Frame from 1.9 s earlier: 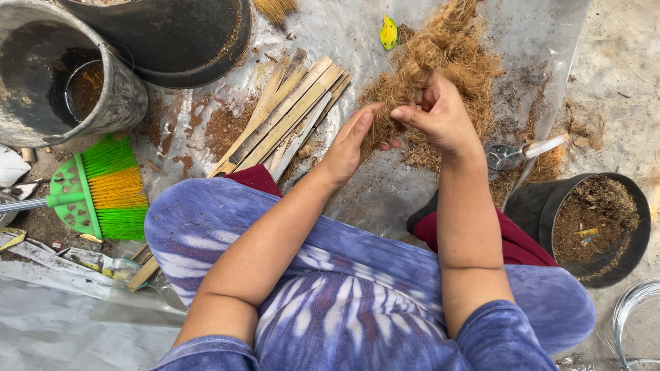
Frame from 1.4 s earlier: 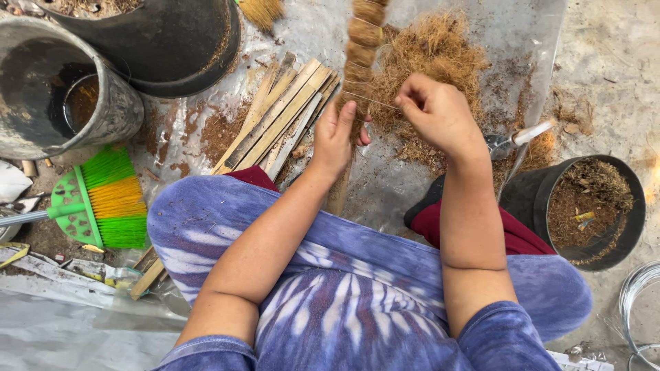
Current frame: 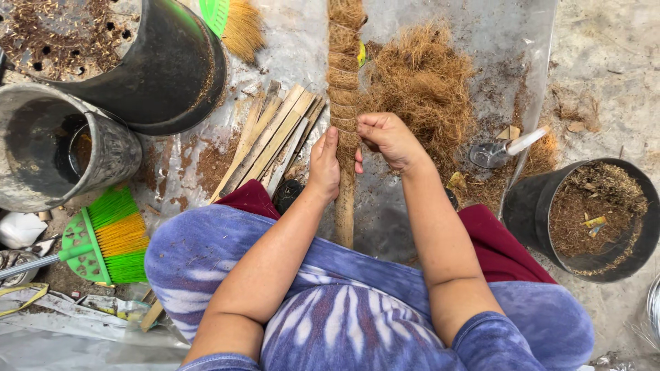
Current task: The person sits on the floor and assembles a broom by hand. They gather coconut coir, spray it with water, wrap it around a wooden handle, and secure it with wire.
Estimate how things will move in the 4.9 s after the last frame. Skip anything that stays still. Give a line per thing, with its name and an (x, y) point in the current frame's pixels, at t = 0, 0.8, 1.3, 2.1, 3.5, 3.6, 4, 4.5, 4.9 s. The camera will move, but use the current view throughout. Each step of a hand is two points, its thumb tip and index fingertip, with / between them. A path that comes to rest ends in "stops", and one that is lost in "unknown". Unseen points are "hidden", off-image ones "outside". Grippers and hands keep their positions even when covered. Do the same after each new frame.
wooden handle wrapped in coir: (343, 103) (338, 101) (308, 97) (314, 103) (322, 111) (320, 111) (320, 109) stops
tuft of coconut coir: hidden hidden hidden hidden (423, 98) (429, 98) (507, 68) (547, 66) (522, 96)
thin white binding thread: (354, 122) (352, 125) (353, 115) (333, 123) hidden hidden hidden hidden hidden
left hand: (331, 127)/(355, 132) (351, 131)/(349, 132) (316, 115)/(316, 120) (323, 118)/(318, 127) (332, 139)/(328, 142) (331, 139)/(326, 141) (333, 136)/(327, 140) (333, 133)/(322, 139) (332, 128)/(324, 134)
right hand: (356, 125)/(356, 132) (363, 129)/(358, 132) (384, 112)/(384, 110) outside (424, 123)/(436, 96) (431, 117)/(433, 102) (489, 80)/(505, 66) (549, 60)/(548, 49) (526, 90)/(521, 68)

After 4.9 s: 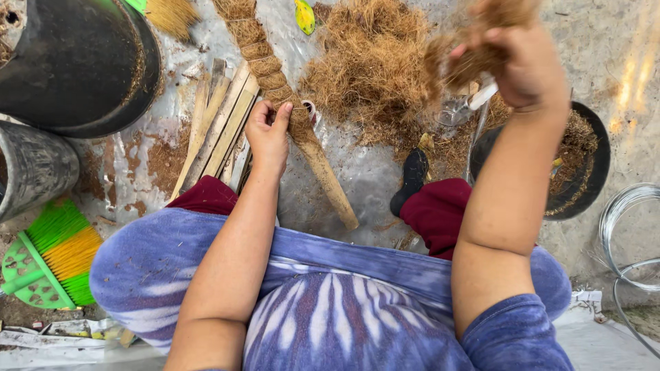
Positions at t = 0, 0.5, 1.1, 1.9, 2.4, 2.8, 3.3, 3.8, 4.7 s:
wooden handle wrapped in coir: (271, 80) (256, 82) (250, 79) (270, 79) (278, 79) (273, 81) (273, 88) (276, 89) (256, 88)
tuft of coconut coir: (480, 46) (358, 150) (361, 163) (483, 18) (323, 103) (312, 126) (309, 127) (311, 128) (298, 129)
left hand: (289, 104)/(281, 112) (271, 103)/(266, 106) (267, 101)/(261, 106) (285, 98)/(278, 99) (294, 99)/(287, 103) (289, 98)/(281, 105) (291, 105)/(286, 112) (296, 110)/(291, 113) (270, 103)/(267, 100)
right hand: (483, 40)/(477, 16) (365, 144)/(364, 122) (366, 172)/(362, 167) (485, 34)/(488, 19) (338, 120)/(336, 113) (320, 137)/(311, 120) (302, 148)/(322, 112) (298, 145)/(322, 114) (295, 160)/(309, 106)

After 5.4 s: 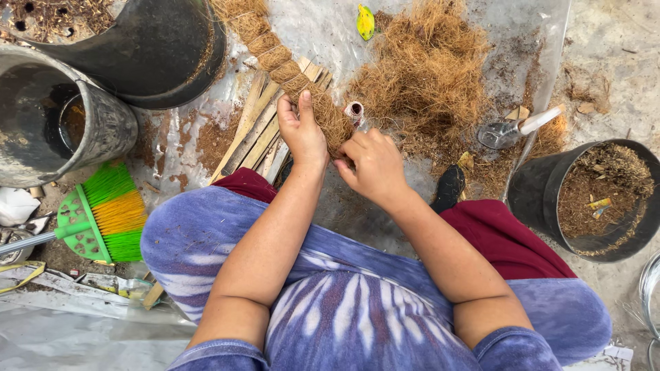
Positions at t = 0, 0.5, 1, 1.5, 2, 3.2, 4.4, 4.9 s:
wooden handle wrapped in coir: (294, 82) (306, 80) (326, 81) (338, 80) (349, 78) (358, 80) (316, 79) (320, 80)
tuft of coconut coir: (334, 126) (341, 124) (349, 130) (350, 135) (349, 135) (350, 126) (337, 132) (336, 134)
left hand: (306, 93)/(305, 96) (320, 98)/(316, 99) (337, 102)/(335, 97) (344, 103)/(341, 96) (339, 96)/(341, 88) (365, 116)/(359, 96) (338, 97)/(330, 89) (335, 96)/(333, 87)
right hand: (338, 164)/(345, 154) (337, 144)/(350, 106) (341, 142)/(350, 120) (341, 142)/(355, 116) (346, 138)/(350, 107) (354, 132)/(367, 100) (350, 138)/(356, 124) (345, 141)/(350, 135)

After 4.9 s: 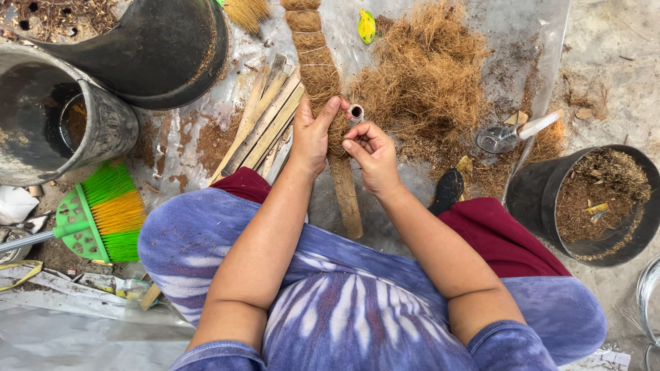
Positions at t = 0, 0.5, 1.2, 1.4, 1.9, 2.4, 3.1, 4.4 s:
wooden handle wrapped in coir: (322, 82) (323, 81) (316, 82) (319, 82) (314, 80) (304, 84) (315, 85) (331, 84)
left hand: (337, 99)/(334, 90) (339, 102)/(336, 90) (330, 100)/(329, 90) (332, 102)/(332, 92) (328, 98)/(326, 87) (323, 103)/(321, 95) (326, 106)/(329, 93) (327, 100)/(335, 91)
right hand: (345, 144)/(350, 137) (353, 141)/(356, 131) (347, 136)/(356, 132) (358, 129)/(362, 126) (369, 128)/(378, 112) (325, 175)/(338, 119) (342, 144)/(348, 120) (338, 143)/(340, 116)

